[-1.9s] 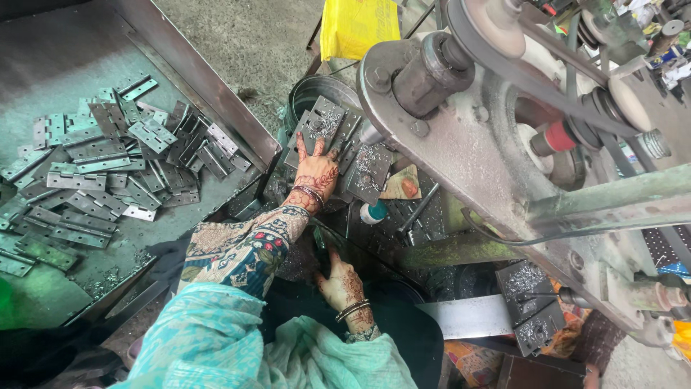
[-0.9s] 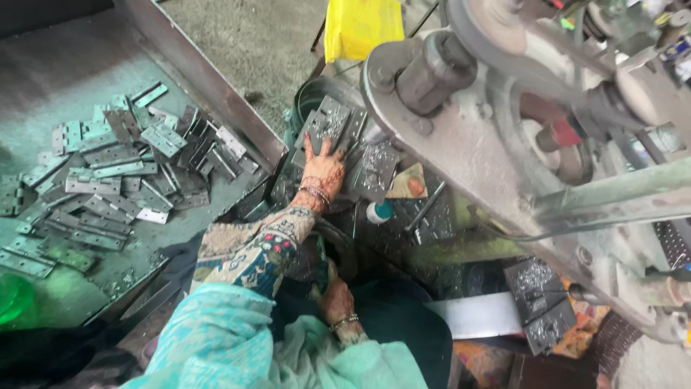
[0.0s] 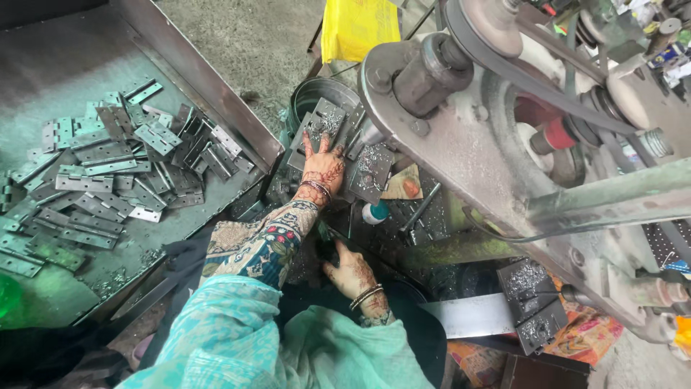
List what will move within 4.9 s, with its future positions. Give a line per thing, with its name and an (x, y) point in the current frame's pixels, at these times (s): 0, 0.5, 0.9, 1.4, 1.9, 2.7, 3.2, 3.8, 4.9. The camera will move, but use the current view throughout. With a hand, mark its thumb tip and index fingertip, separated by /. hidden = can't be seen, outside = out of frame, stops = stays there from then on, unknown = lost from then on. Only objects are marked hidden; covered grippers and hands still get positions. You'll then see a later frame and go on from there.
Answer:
steel butt hinge: (343, 143) (349, 131) (336, 158) (333, 177) (356, 182) (337, 162) (339, 156) (341, 147) (347, 135)
dark green drill press lever handle: (327, 247) (319, 266) (325, 247) (329, 243) (337, 256) (327, 249) (318, 267) (316, 268) (329, 252)
left hand: (338, 165)/(343, 154) (346, 159)/(347, 151) (329, 180)/(332, 169) (328, 198)/(326, 189) (338, 184)/(341, 175) (332, 173)/(335, 165) (331, 170)/(332, 166) (332, 166)/(335, 155) (339, 163)/(342, 154)
right hand: (326, 268)/(337, 241) (310, 284)/(325, 254) (321, 265)/(333, 240) (323, 261)/(334, 236) (364, 201)/(376, 189) (323, 266)/(335, 238) (310, 283)/(329, 256) (306, 290)/(325, 258) (323, 273)/(336, 243)

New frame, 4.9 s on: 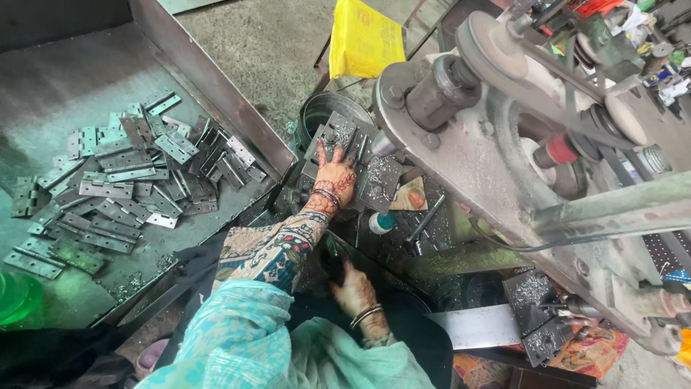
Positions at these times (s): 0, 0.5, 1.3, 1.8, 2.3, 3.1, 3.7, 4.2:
steel butt hinge: hidden hidden (134, 213) (298, 161) (341, 181) (353, 161) stops
dark green drill press lever handle: (335, 265) (344, 257) (345, 248) (337, 253) (338, 254) (327, 277) (322, 288) (335, 271)
left hand: (348, 178)/(350, 170) (343, 169)/(343, 152) (147, 231)/(164, 213) (299, 174)/(301, 146) (336, 194)/(336, 189) (344, 180)/(344, 175) (347, 175)/(348, 170) (346, 172)/(346, 171)
right hand: (329, 285)/(342, 256) (342, 277)/(352, 251) (350, 267)/(357, 244) (337, 269)/(345, 245) (332, 267)/(342, 244) (320, 296)/(336, 263) (313, 301)/(330, 270) (328, 288)/(341, 263)

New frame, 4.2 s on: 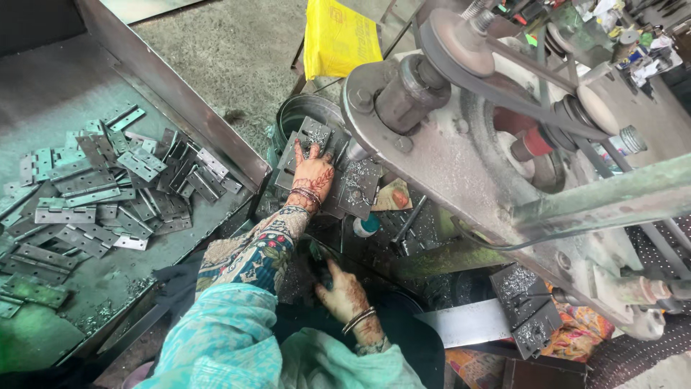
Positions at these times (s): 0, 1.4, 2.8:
steel butt hinge: (336, 157) (326, 189) (331, 176)
left hand: (326, 168)/(328, 167) (317, 203)/(321, 197) (328, 188)/(332, 174)
right hand: (316, 289)/(329, 262) (339, 248)/(348, 230) (321, 279)/(334, 252)

